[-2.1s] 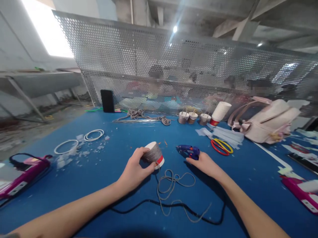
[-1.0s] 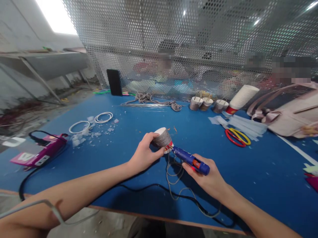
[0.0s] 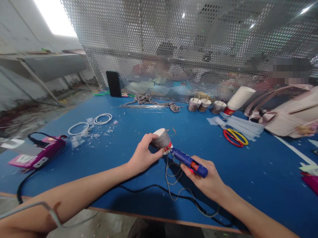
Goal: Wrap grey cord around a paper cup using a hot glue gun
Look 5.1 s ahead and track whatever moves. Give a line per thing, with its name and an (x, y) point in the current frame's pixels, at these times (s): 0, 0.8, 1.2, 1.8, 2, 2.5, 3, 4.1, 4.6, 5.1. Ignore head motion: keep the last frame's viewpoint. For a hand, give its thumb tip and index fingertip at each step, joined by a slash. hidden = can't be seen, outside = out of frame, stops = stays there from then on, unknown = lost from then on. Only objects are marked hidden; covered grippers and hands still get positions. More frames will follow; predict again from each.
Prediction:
red and white paper cup wrapped in grey cord: (163, 140) (164, 142) (164, 142) (164, 142) (164, 142) (164, 142) (163, 140) (165, 148) stops
blue hot glue gun: (190, 163) (195, 153) (191, 158) (196, 150) (198, 146) (199, 139) (201, 141) stops
long grey cord: (172, 173) (173, 173) (173, 173) (174, 173) (174, 172) (175, 171) (173, 180) (174, 182) stops
left hand: (161, 149)/(159, 140) (162, 150)/(160, 141) (163, 150)/(161, 142) (163, 150)/(161, 141) (163, 149)/(161, 141) (162, 150)/(160, 140) (161, 148)/(161, 143) (164, 157)/(164, 148) (165, 157)/(164, 147) (168, 158)/(164, 149)
right hand: (183, 165)/(189, 172) (188, 156)/(198, 168) (184, 163)/(193, 173) (189, 154)/(199, 165) (193, 148)/(200, 161) (195, 140)/(197, 142) (171, 156)/(172, 149) (174, 155)/(173, 158) (175, 155)/(175, 158) (175, 154)/(176, 160)

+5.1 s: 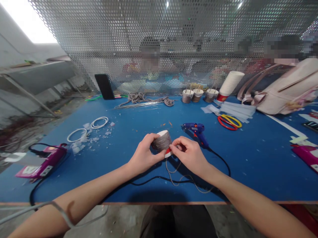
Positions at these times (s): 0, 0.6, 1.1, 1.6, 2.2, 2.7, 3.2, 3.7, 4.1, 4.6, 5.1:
left hand: (165, 150)/(161, 142) (165, 149)/(160, 142) (164, 150)/(160, 142) (163, 150)/(158, 146) (165, 149)/(158, 147) (165, 149)/(158, 148) (165, 148)/(158, 146) (159, 145)/(157, 144) (161, 147)/(165, 133) (160, 148)/(163, 135) (159, 145)/(160, 134)
right hand: (171, 145)/(173, 151) (172, 146)/(173, 151) (171, 146)/(173, 150) (170, 146)/(173, 150) (171, 146)/(173, 152) (171, 145)/(174, 152) (171, 143)/(174, 149) (166, 155)/(166, 139) (168, 151)/(171, 138) (165, 152)/(169, 139) (171, 153)/(170, 157)

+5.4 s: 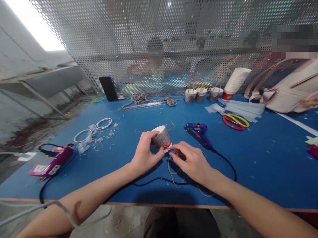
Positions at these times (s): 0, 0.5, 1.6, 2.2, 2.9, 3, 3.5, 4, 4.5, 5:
red and white paper cup wrapped in grey cord: (162, 138) (165, 143) (155, 133) (157, 134) (160, 134) stops
blue hot glue gun: (198, 130) (198, 130) (198, 130) (198, 124) (190, 149) (189, 151) (189, 152) (187, 153) (191, 150) (190, 151)
left hand: (160, 146)/(160, 134) (163, 150)/(164, 138) (156, 139)/(151, 128) (157, 140)/(153, 129) (161, 142)/(157, 130) stops
right hand: (172, 153)/(170, 153) (176, 145)/(175, 148) unknown

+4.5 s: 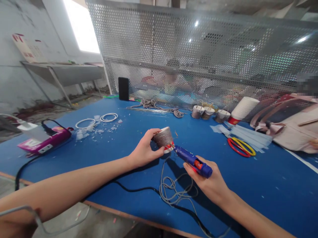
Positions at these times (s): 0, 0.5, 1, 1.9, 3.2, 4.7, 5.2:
red and white paper cup wrapped in grey cord: (164, 139) (164, 139) (164, 140) (165, 140) (162, 137) (167, 148) (167, 149)
blue hot glue gun: (193, 161) (192, 162) (197, 155) (193, 161) (201, 144) (204, 146) (204, 146)
left hand: (164, 147)/(162, 133) (163, 147)/(162, 134) (163, 147)/(162, 134) (164, 148)/(163, 135) (160, 144)/(160, 133) (166, 155)/(170, 142) (167, 157)/(169, 144)
right hand: (184, 164)/(193, 174) (184, 164)/(194, 174) (188, 158)/(198, 171) (184, 165)/(194, 175) (196, 145)/(197, 149) (176, 156)/(173, 161) (176, 157)/(175, 162)

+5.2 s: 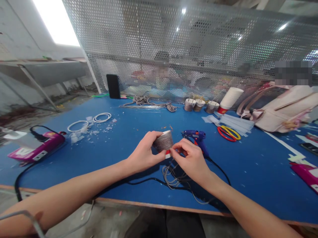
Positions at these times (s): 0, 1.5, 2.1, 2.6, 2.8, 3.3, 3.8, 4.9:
red and white paper cup wrapped in grey cord: (164, 143) (163, 144) (163, 145) (164, 145) (163, 145) (164, 145) (164, 146) (163, 134)
left hand: (164, 150)/(165, 138) (163, 149)/(160, 143) (164, 149)/(160, 143) (163, 150)/(159, 142) (163, 151)/(159, 143) (161, 151)/(158, 144) (157, 146)/(156, 144) (151, 129)/(155, 133)
right hand: (172, 149)/(172, 153) (173, 149)/(174, 155) (173, 149)/(174, 155) (173, 150)/(174, 154) (173, 150)/(175, 155) (173, 149)/(176, 154) (173, 148)/(176, 153) (179, 141)/(175, 141)

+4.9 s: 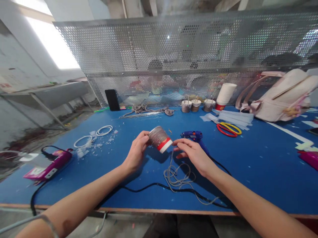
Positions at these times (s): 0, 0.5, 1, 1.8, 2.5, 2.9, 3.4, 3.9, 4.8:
red and white paper cup wrapped in grey cord: (160, 139) (161, 141) (165, 148) (164, 141) (159, 162) (157, 150) (157, 143) (153, 145) (150, 138)
long grey cord: (178, 176) (173, 174) (174, 175) (174, 175) (179, 177) (172, 176) (177, 176) (171, 174) (177, 171)
left hand: (148, 136)/(153, 139) (154, 139)/(164, 139) (157, 140)/(167, 145) (158, 147)/(164, 149) (156, 145)/(149, 158) (152, 139)/(149, 151) (152, 136)/(148, 148) (145, 137)/(142, 148) (152, 145)/(151, 149)
right hand: (177, 143)/(173, 145) (170, 149)/(168, 142) (171, 146)/(172, 151) (175, 144)/(175, 149) (190, 133)/(190, 138) (186, 189)/(191, 185) (191, 162)/(189, 164) (161, 154)/(161, 152) (182, 138)/(189, 149)

